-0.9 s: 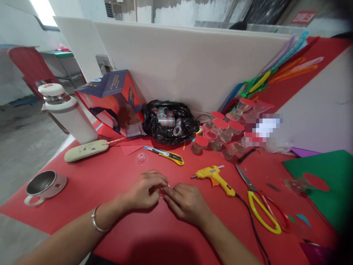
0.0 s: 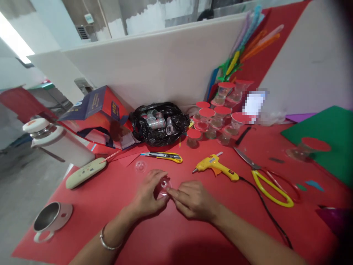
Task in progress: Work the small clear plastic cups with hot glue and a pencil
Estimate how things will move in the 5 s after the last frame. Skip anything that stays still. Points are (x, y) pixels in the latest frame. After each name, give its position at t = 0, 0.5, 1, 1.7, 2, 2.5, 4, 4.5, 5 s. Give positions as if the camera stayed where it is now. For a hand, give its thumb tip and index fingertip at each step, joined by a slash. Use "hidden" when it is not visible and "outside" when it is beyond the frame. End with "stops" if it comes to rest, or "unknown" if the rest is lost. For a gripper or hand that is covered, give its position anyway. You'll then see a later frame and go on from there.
left hand: (165, 193)/(169, 176) (171, 195)/(167, 171) (171, 194)/(168, 173) (165, 189)/(167, 173) (169, 191)/(166, 170) (164, 186)/(166, 169) (154, 185)/(165, 169) (164, 187)/(166, 172) (167, 182)/(159, 174)
right hand: (176, 196)/(167, 191) (178, 192)/(170, 188) (179, 187)/(171, 183) (179, 189)/(175, 192) (177, 192)/(174, 192) (179, 183)/(173, 182) (176, 187)/(173, 189) (176, 189)/(173, 190) (174, 186)/(169, 189)

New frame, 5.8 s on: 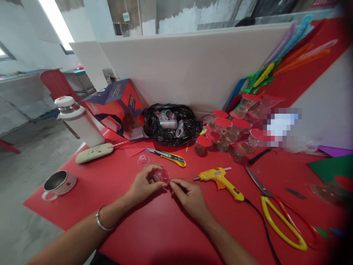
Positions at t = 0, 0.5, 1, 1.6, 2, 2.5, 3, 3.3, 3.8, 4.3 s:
left hand: (166, 185)/(161, 171) (167, 188)/(161, 174) (166, 186)/(160, 173) (166, 186)/(162, 172) (166, 186)/(163, 172) (165, 187)/(164, 171) (165, 186)/(168, 171) (167, 189)/(170, 174) (165, 187)/(167, 172) (165, 186)/(169, 177)

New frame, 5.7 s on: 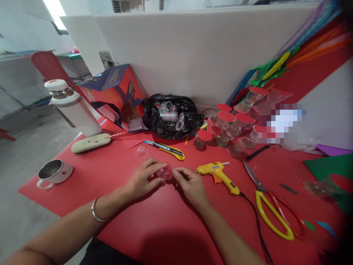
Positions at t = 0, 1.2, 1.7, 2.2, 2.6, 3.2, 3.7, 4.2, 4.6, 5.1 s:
left hand: (164, 180)/(167, 167) (163, 175)/(165, 164) (164, 178)/(168, 168) (164, 178)/(167, 170) (165, 178)/(168, 170) (164, 176)/(168, 169) (163, 178)/(167, 170) (164, 178)/(164, 169) (160, 182)/(164, 171) (160, 187)/(167, 180)

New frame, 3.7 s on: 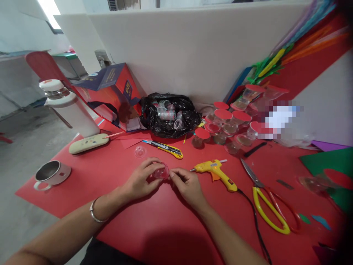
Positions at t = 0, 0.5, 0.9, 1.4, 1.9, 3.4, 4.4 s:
small clear plastic cup with red base: (162, 173) (158, 172) (158, 175) (164, 179) hidden (144, 164) (151, 164)
left hand: (162, 177)/(166, 169) (162, 176)/(163, 168) (159, 181)/(163, 170) (159, 186)/(166, 179) (153, 168)/(152, 164) (150, 166)/(152, 159) (146, 163)/(153, 158)
right hand: (171, 173)/(167, 178) (173, 169)/(169, 171) (171, 170)/(167, 177) (170, 171)/(165, 179) (148, 182)/(145, 161) (150, 173)/(144, 157) (148, 174)/(149, 153)

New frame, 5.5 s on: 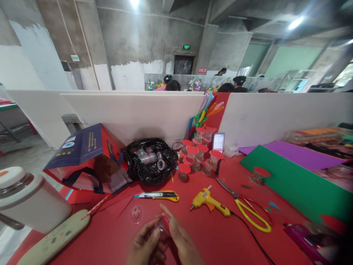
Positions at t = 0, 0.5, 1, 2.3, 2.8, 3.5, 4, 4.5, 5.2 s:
small clear plastic cup with red base: (163, 224) (158, 222) (157, 223) (154, 232) (161, 248) (161, 244) (161, 236) (162, 233) (161, 237)
small clear plastic cup: (136, 214) (136, 214) (136, 214) (136, 214) (136, 214) (136, 216) (163, 208) (175, 226) (166, 229)
left hand: (158, 228)/(160, 220) (160, 228)/(153, 217) (160, 229)/(153, 217) (156, 231)/(154, 219) (162, 248)/(165, 235) (158, 249)/(161, 234) (165, 246)/(161, 230) (167, 241)/(161, 226) (166, 238)/(162, 222)
right hand: (172, 219)/(162, 208) (166, 218)/(160, 221) (164, 221)/(159, 218) (162, 225)/(155, 217) (165, 220)/(162, 215) (136, 224)/(124, 206) (162, 209)/(159, 196) (175, 225)/(170, 213) (168, 240)/(165, 219)

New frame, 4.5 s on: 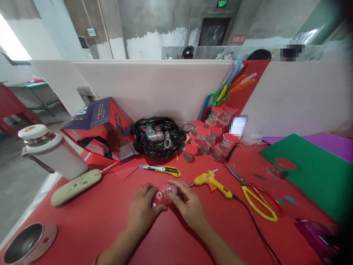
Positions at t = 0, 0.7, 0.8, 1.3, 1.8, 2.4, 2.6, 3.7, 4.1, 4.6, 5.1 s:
small clear plastic cup: (170, 193) (161, 194) (158, 193) (142, 179) (139, 175) (151, 194) (151, 194) (152, 199) (152, 196) (150, 193) (156, 201)
left hand: (163, 204)/(159, 192) (159, 199)/(159, 188) (156, 195)/(157, 186) (140, 183)/(138, 172) (136, 182)/(135, 172) (154, 196)/(151, 186) (152, 193)/(151, 186) (152, 202)/(155, 187) (155, 201)/(154, 183) (156, 194)/(153, 184) (158, 203)/(160, 187)
right hand: (170, 192)/(167, 183) (161, 202)/(162, 186) (159, 199)/(159, 183) (147, 178)/(145, 174) (141, 172)/(143, 176) (166, 205)/(166, 188) (164, 218)/(160, 190) (160, 209)/(151, 191) (158, 208)/(152, 186) (165, 199)/(161, 181) (162, 202)/(159, 185)

